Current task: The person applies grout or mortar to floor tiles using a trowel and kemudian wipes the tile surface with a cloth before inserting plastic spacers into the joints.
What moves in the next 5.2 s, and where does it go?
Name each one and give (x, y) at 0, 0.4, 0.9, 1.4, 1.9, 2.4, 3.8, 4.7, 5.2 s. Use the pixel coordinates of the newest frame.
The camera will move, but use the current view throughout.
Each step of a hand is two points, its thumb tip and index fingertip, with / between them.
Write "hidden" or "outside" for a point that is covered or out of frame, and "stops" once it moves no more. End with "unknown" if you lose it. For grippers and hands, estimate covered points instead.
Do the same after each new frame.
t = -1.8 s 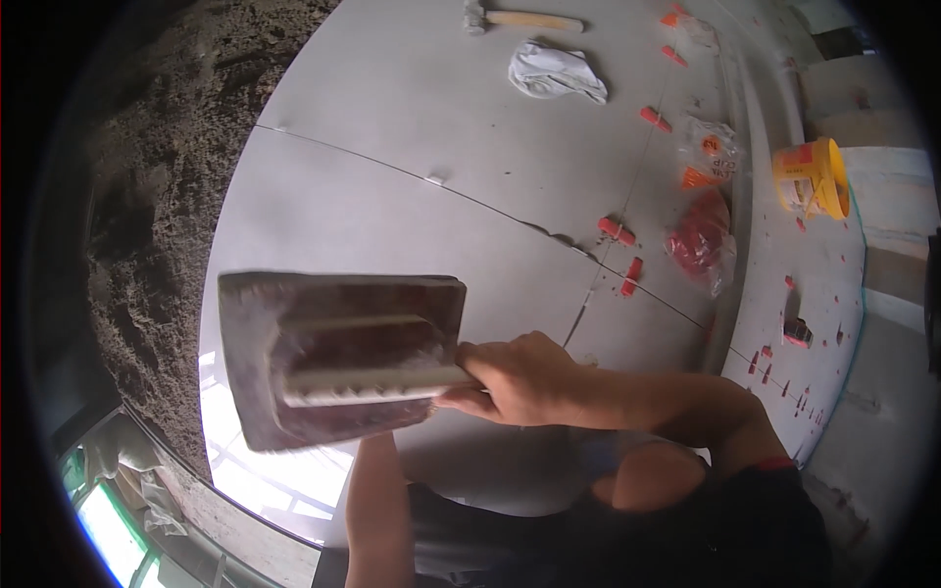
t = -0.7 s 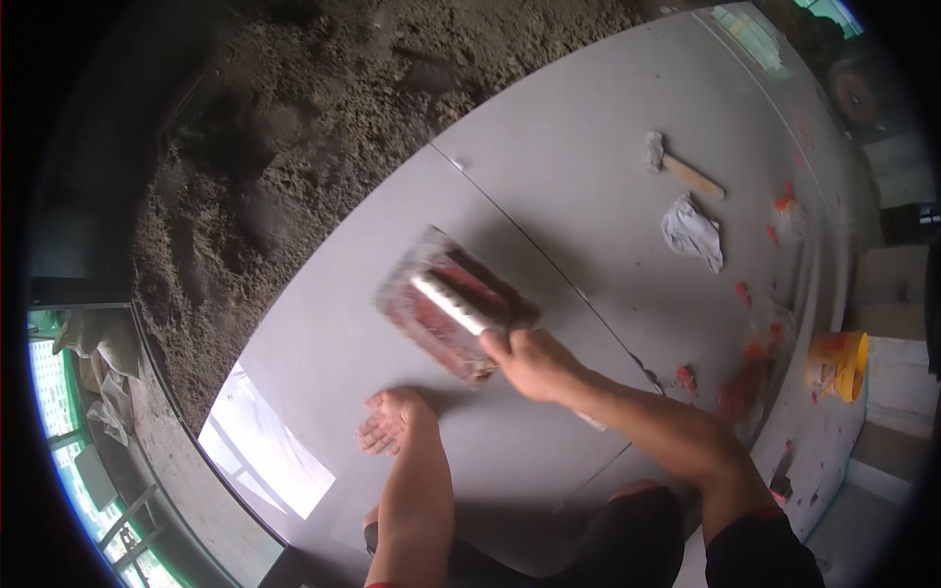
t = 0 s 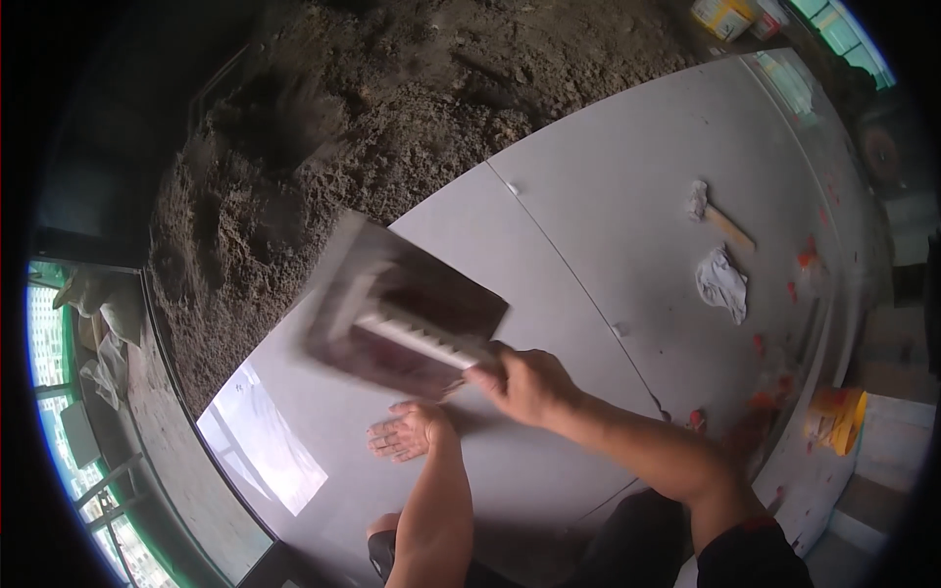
red rubber tile-beating float with white handle: (404, 316) (359, 297) (438, 315) (511, 343) (523, 347) (535, 336) (522, 429) (563, 416) (562, 403)
right hand: (472, 366)/(496, 369) (433, 350)/(460, 359) (486, 356)/(508, 375) (543, 366)/(560, 376) (505, 244)/(521, 210) (572, 393)/(588, 395) (549, 471)/(568, 475) (628, 492)/(627, 487) (627, 480)/(625, 477)

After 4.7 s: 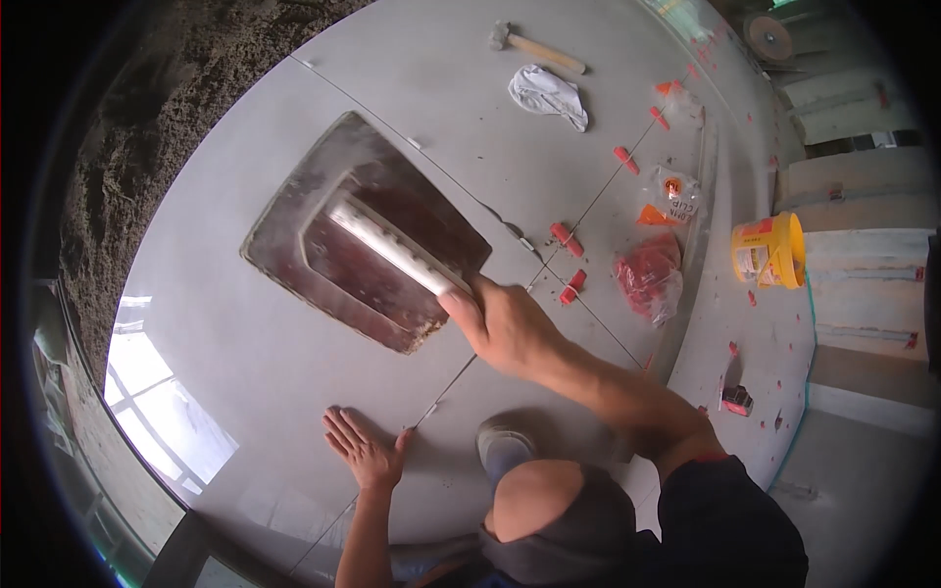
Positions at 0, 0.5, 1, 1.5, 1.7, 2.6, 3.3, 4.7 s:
red rubber tile-beating float with white handle: (368, 235) (366, 222) (354, 228) (377, 244) (385, 259) (338, 245) (305, 351) (250, 351)
left hand: (408, 433)/(340, 411) (410, 434)/(343, 412) (371, 361)/(300, 342) (371, 361)/(299, 342) (369, 362)/(297, 340) (372, 410)/(312, 384) (318, 525)/(288, 514) (219, 457)/(209, 480)
right hand: (445, 288)/(462, 303) (439, 273)/(460, 293) (381, 256)/(412, 270) (400, 259)/(431, 285) (437, 295)/(459, 313) (351, 268)/(374, 290) (331, 346)/(370, 344) (268, 358)/(300, 360)

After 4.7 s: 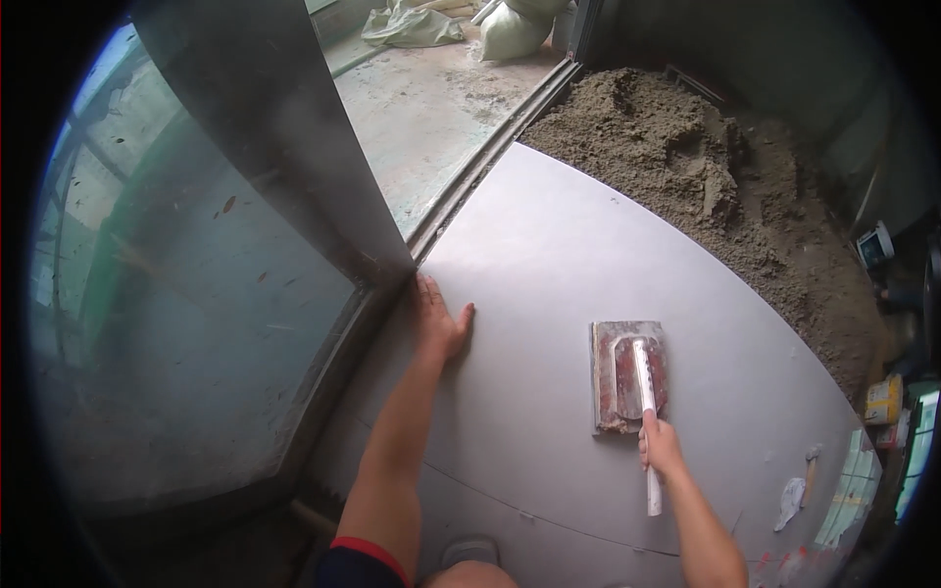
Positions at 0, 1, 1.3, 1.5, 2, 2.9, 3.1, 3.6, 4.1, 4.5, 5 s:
red rubber tile-beating float with white handle: (631, 378) (610, 355) (623, 366) (625, 374) (639, 375) (575, 376) (575, 376) (592, 386) (570, 366) (578, 370) (578, 370)
left hand: (470, 308)/(429, 281) (457, 323)/(420, 299) (463, 373)/(427, 344) (487, 426)/(463, 389) (465, 471)/(444, 425) (423, 429)/(443, 392) (431, 396)/(443, 365) (543, 486)/(557, 467) (537, 452)/(539, 435) (602, 480)/(603, 437) (607, 485)/(611, 442)
right hand: (650, 408)/(645, 436) (626, 379)/(627, 410) (633, 391)/(629, 422) (637, 398)/(627, 426) (653, 385)/(643, 410) (746, 555)/(738, 562) outside outside (741, 554)/(749, 552) (688, 543)/(690, 550) (687, 548)/(689, 550)

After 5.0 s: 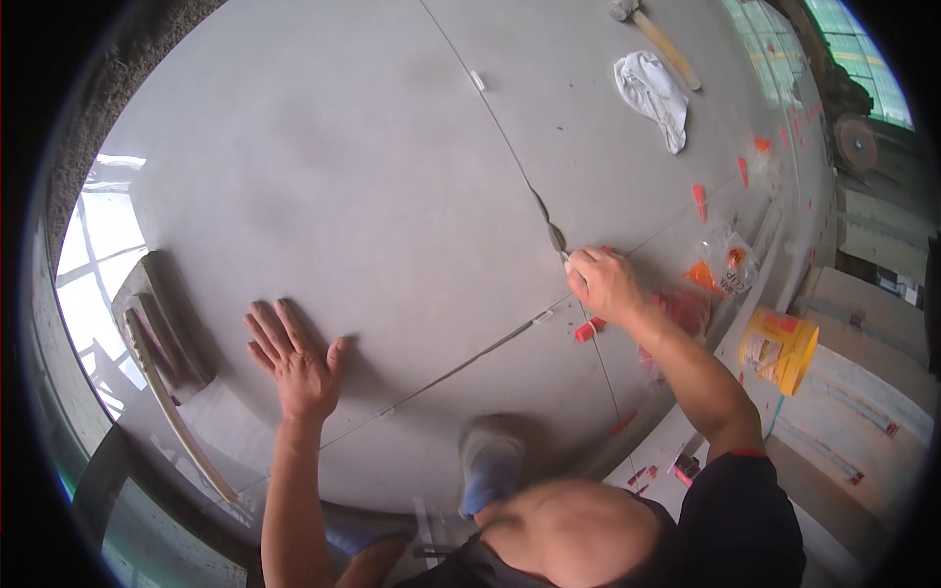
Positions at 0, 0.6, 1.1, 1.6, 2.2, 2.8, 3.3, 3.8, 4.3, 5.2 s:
white cloth rag: (651, 96) (633, 113) (601, 212) (609, 247) (599, 287) (596, 282) (600, 279) (595, 236) (570, 205) (589, 259)
right hand: (572, 267)/(579, 266) (647, 123)/(661, 112) (590, 260)/(564, 232) (601, 274)/(586, 255) (570, 306)/(575, 289) (542, 297)/(555, 275) (613, 263)/(605, 259) (597, 277)/(582, 255) (574, 203)/(564, 183) (578, 240)/(575, 215)

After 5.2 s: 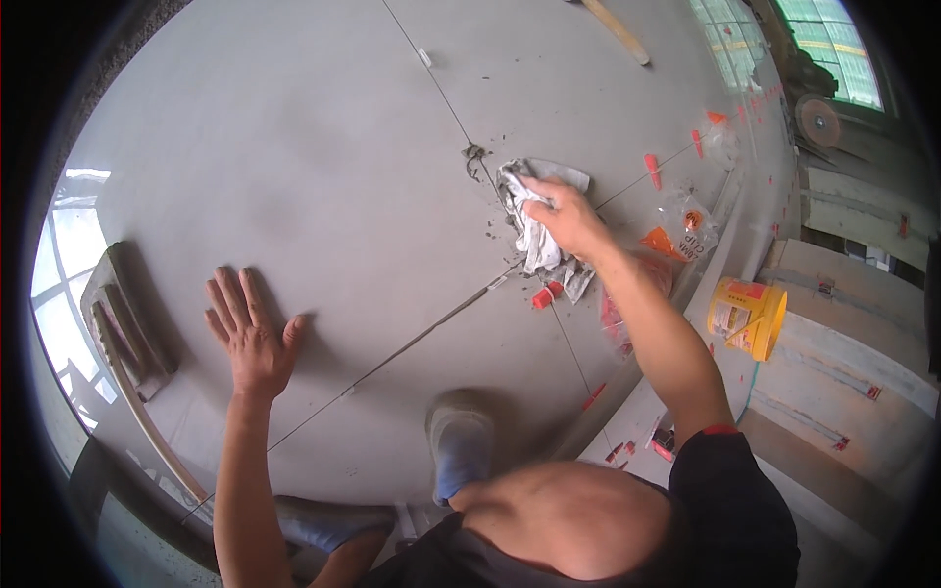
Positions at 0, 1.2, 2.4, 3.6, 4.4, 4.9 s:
white cloth rag: (541, 218) (555, 238) (638, 193) (591, 172) (551, 292) (535, 277)
right hand: (531, 207)/(527, 184) (574, 225)/(579, 208) (698, 160)/(710, 144) (592, 201)/(605, 175) (577, 272)/(588, 246) (529, 286)/(533, 271)

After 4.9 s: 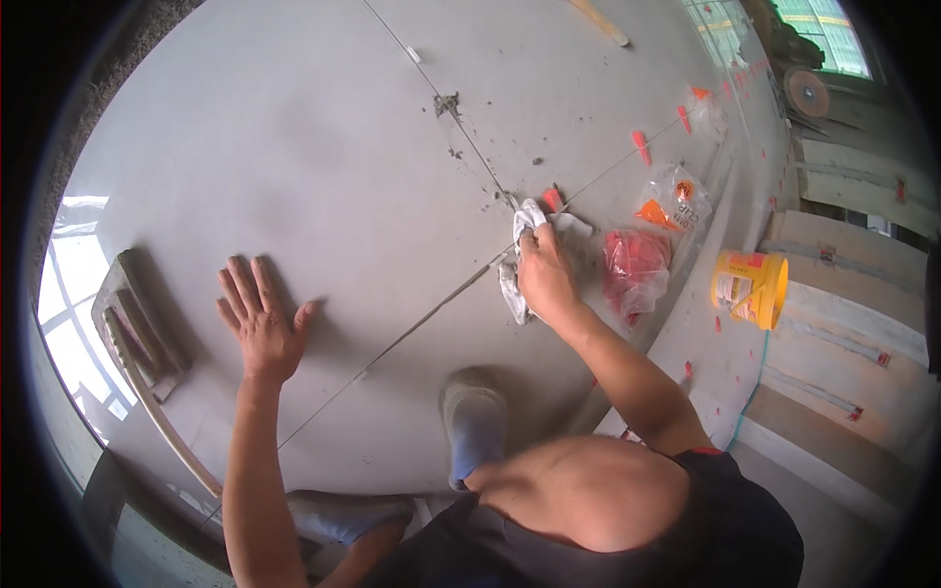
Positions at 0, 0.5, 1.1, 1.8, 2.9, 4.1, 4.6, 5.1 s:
white cloth rag: (532, 253) (511, 282) (490, 300) (435, 326) (404, 295) (517, 271) (488, 274) (514, 259)
right hand: (527, 261)/(529, 247) (489, 303)/(493, 274) (466, 320)/(473, 289) (428, 380)/(395, 361) (413, 334)/(402, 300) (503, 304)/(509, 272) (474, 319)/(477, 286) (517, 247)/(514, 238)

